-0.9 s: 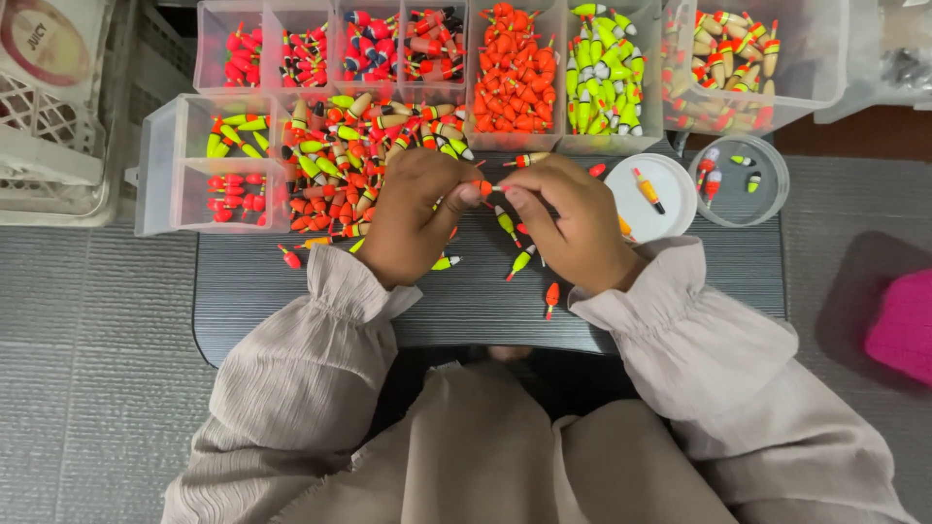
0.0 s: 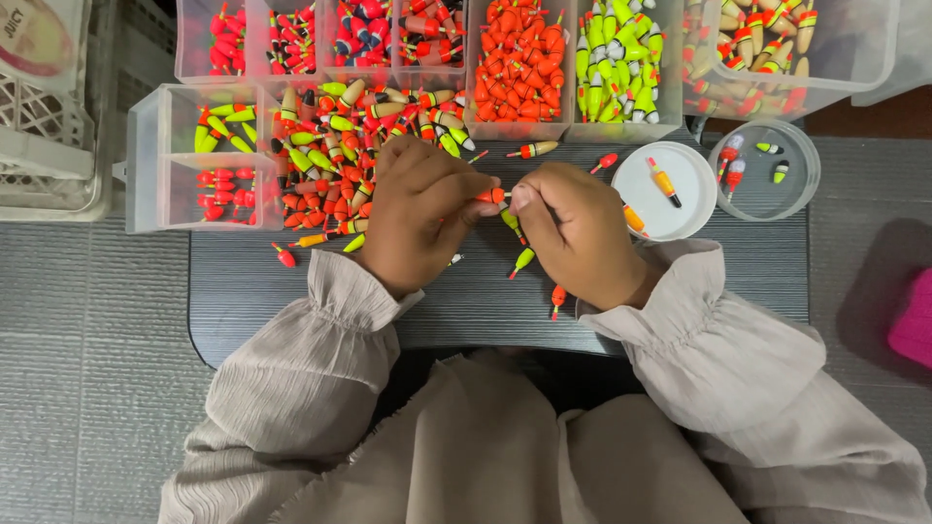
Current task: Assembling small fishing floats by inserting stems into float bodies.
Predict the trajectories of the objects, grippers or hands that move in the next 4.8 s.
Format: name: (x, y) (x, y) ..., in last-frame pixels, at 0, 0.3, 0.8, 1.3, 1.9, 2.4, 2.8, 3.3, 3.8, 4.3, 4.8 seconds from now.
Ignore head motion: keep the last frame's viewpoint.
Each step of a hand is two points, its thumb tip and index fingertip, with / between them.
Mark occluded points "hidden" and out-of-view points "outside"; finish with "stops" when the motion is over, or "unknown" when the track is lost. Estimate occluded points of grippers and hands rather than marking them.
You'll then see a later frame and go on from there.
orange float body: (494, 195) (459, 168) (458, 175) (472, 193) (488, 202) (496, 195) (489, 186) (490, 188) (493, 192) (489, 185) (494, 182)
thin pale float stem: (508, 196) (535, 170) (518, 179) (502, 188) (506, 204) (512, 196) stops
orange float with stem: (558, 297) (558, 297) (558, 297) (499, 279) (456, 256) stops
left hand: (499, 203)/(494, 186) (445, 169)/(465, 176) (458, 181)/(470, 159) (467, 194)/(494, 185) (481, 203)/(497, 207) (498, 201)/(493, 189) (491, 188)/(489, 169) (498, 203)/(491, 180) (495, 184)/(485, 185) (488, 183)/(486, 176) (492, 186)/(489, 163)
right hand: (526, 186)/(517, 210) (559, 167)/(546, 182) (479, 207)/(489, 192) (517, 184)/(509, 177) (519, 199)/(524, 214) (517, 196)/(513, 197) (519, 186)/(508, 183) (518, 187)/(517, 191) (515, 192)/(517, 206) (514, 187)/(516, 203) (521, 195)/(521, 202)

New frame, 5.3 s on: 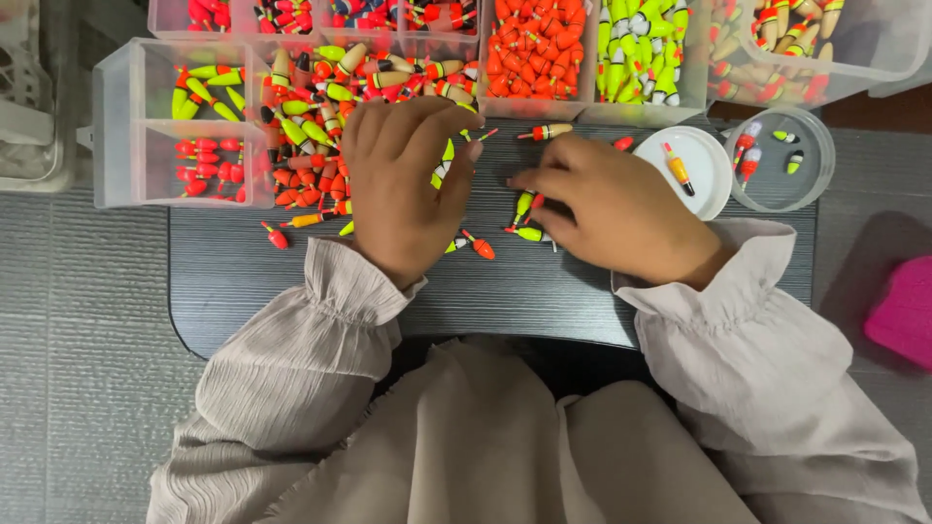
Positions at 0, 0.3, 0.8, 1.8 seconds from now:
neon yellow float with white end: (524, 204) (515, 191) (510, 176) (515, 175)
left hand: (471, 136)/(476, 124) (499, 172)/(493, 160) (485, 168)/(485, 175) (487, 166)/(487, 177)
right hand: (535, 214)/(512, 184) (525, 200)/(522, 187) (518, 177)/(518, 175) (518, 182)/(526, 172)

